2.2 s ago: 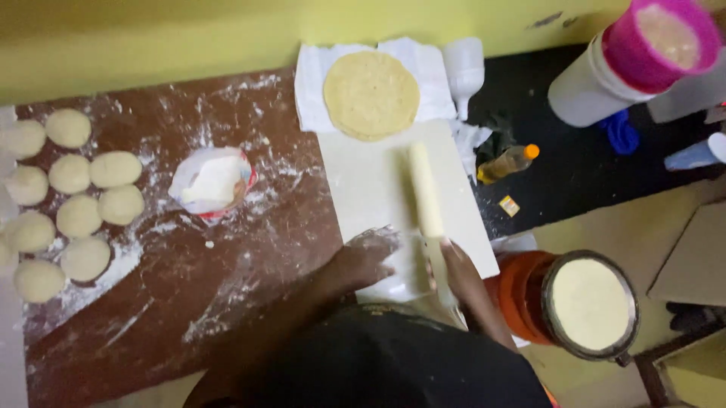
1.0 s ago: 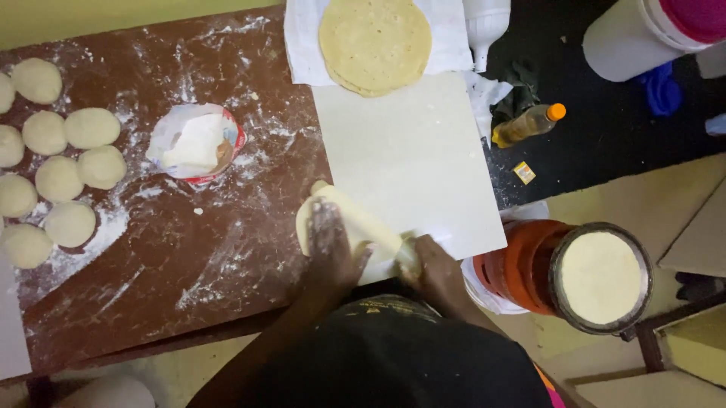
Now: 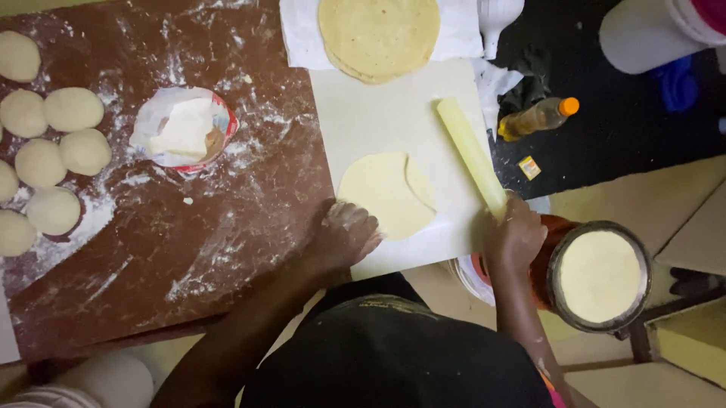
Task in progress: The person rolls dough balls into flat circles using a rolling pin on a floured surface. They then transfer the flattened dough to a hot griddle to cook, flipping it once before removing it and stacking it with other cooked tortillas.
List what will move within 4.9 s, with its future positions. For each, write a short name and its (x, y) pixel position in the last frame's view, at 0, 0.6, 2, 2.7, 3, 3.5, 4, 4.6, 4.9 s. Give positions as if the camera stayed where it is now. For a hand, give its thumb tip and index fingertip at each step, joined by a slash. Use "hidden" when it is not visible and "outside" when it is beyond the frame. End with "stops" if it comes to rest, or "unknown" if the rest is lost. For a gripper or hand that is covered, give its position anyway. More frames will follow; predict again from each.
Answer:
pale rolling pin: (478, 165) (396, 186) (385, 227) (374, 247) (401, 222) (414, 235) (398, 199) (382, 231) (384, 163)
raw flattened dough circle: (386, 196) (376, 200) (378, 196) (378, 196) (382, 201) (410, 203) (360, 201) (381, 193) (381, 193)
left hand: (384, 234)/(377, 219) (384, 230)/(358, 193) (362, 244)/(341, 208) (341, 243)/(320, 214) (347, 217)/(334, 212) (366, 226)/(345, 197) (395, 237)/(360, 189) (347, 241)/(337, 204) (350, 116)/(313, 75)
right hand: (486, 209)/(505, 196) (425, 228)/(440, 208) (418, 245)/(439, 215) (405, 285)/(418, 262) (398, 271)/(419, 252) (419, 267)/(425, 253) (420, 244)/(435, 223) (421, 243)/(419, 222) (421, 141)/(446, 106)

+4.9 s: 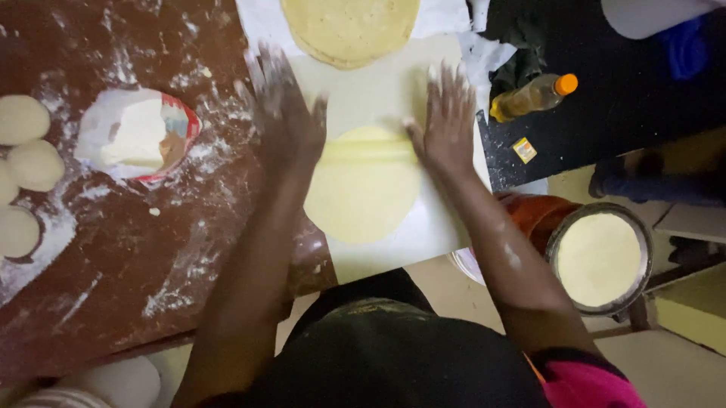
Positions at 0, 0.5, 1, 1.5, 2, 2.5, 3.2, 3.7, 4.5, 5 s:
pale rolling pin: (366, 150) (377, 186) (378, 222) (393, 183) (395, 186) (372, 178) (397, 133) (353, 179) (289, 194) (246, 172)
raw flattened dough circle: (363, 185) (363, 185) (363, 185) (368, 182) (398, 174) (352, 195) (360, 185) (366, 179) stops
left hand: (325, 98)/(276, 54) (349, 171)/(318, 126) (349, 276)/(332, 233) (317, 203)/(313, 201) (362, 220)/(347, 180) (313, 163)/(296, 153) (425, 204)/(411, 153) (342, 179)/(324, 132) (342, 215)/(295, 194) unknown
right hand: (407, 123)/(433, 81) (417, 170)/(439, 134) (421, 259)/(433, 233) (413, 258)/(417, 242) (436, 228)/(414, 232) (417, 243)/(427, 218) (446, 207)/(465, 182) (412, 181)/(418, 157) (389, 269)/(392, 235) (557, 251)/(588, 251)

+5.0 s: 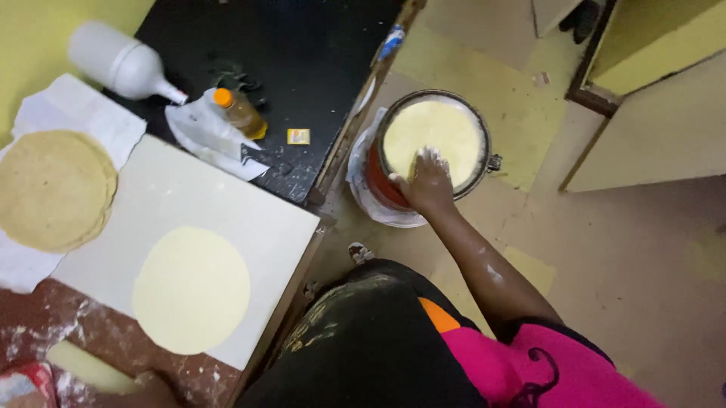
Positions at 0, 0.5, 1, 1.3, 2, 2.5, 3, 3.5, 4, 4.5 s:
pale rolling pin: (162, 338) (96, 365) (111, 371) stops
right hand: (393, 181)/(419, 155) (461, 147)/(461, 135) (432, 173)/(454, 150) (433, 176)/(456, 157) (501, 282)/(497, 278) (480, 278)/(474, 278) (507, 168)/(503, 170) (450, 230)/(452, 237) (428, 227)/(423, 232) (437, 239)/(430, 245)

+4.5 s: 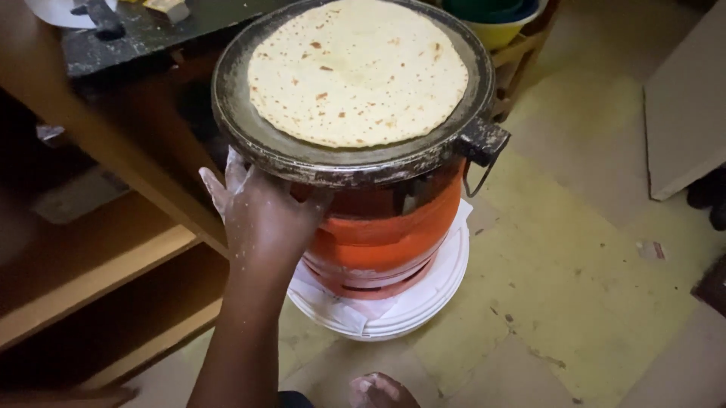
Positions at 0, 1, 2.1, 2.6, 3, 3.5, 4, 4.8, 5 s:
brown-speckled tortilla: (357, 71) (357, 71) (357, 71) (357, 71) (357, 71) (345, 97) (364, 107) (350, 76) (354, 78)
left hand: (331, 185)/(291, 143) (323, 188)/(313, 193) (327, 186)/(307, 163) (270, 287)/(232, 243) unknown
right hand: (361, 378)/(352, 388) (363, 391)/(347, 404) (352, 397)/(343, 407) outside (530, 203)/(550, 172) (360, 128)/(360, 94) (335, 136)/(361, 99) (293, 74)/(351, 52) (308, 79)/(384, 66)

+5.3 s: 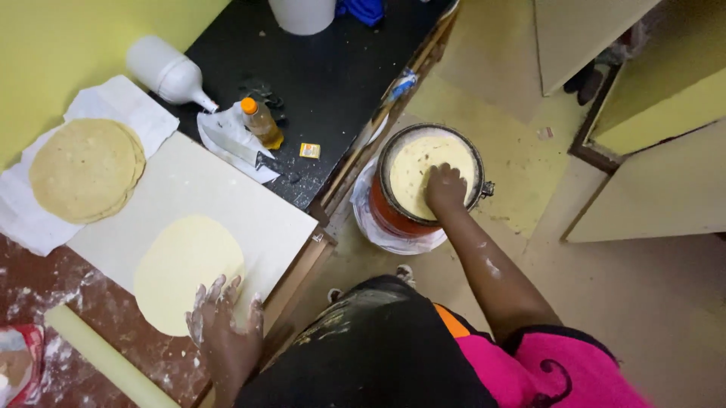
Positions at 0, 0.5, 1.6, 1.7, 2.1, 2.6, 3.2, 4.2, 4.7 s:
pale rolling pin: (111, 360) (111, 360) (111, 360) (111, 360) (111, 360) (111, 360) (111, 360) (108, 340) (207, 255)
raw flattened dough circle: (188, 274) (188, 274) (188, 274) (188, 274) (188, 274) (188, 274) (188, 274) (188, 274) (205, 267)
brown-speckled tortilla: (431, 175) (432, 170) (432, 168) (431, 171) (430, 181) (425, 177) (246, 252) (89, 169) (89, 169)
left hand: (256, 303)/(239, 282) (272, 295)/(250, 274) (333, 297)/(315, 295) (341, 294)/(317, 286) (357, 284)/(333, 271) (345, 275)/(325, 260) (107, 290)/(172, 247) (123, 320)/(88, 324) (158, 293)/(134, 300)
right hand: (431, 181)/(439, 172) (432, 185)/(438, 175) (416, 179)/(436, 153) (415, 186)/(424, 158) (421, 197)/(424, 174) (416, 192)/(410, 184) (265, 186)/(255, 201) (152, 303)/(165, 299) (226, 294)/(232, 270)

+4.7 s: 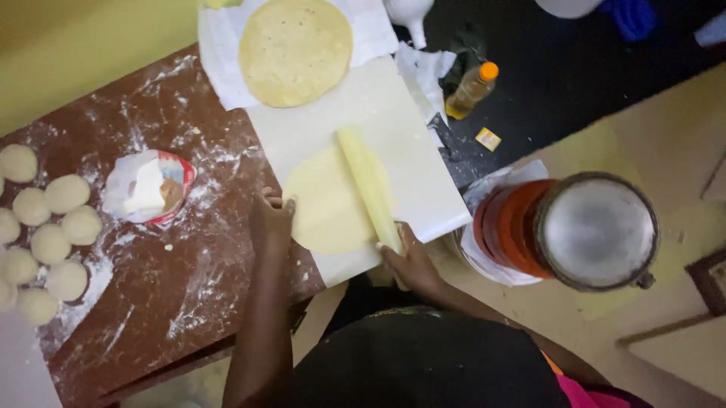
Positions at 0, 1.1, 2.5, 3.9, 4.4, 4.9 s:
pale rolling pin: (373, 202) (364, 241) (581, 247) (366, 186) (385, 156) (385, 156)
raw flattened dough circle: (337, 198) (373, 208) (599, 242) (593, 226) (578, 228) (578, 228)
left hand: (297, 202)/(272, 195) (346, 252)/(354, 230) (492, 256)/(487, 247) (373, 195)/(342, 177) unknown
right hand: (374, 247)/(380, 224) (374, 261)/(367, 261) (541, 281)/(553, 283) (557, 228)/(577, 206) (659, 271)/(676, 254) (706, 279)/(711, 263)

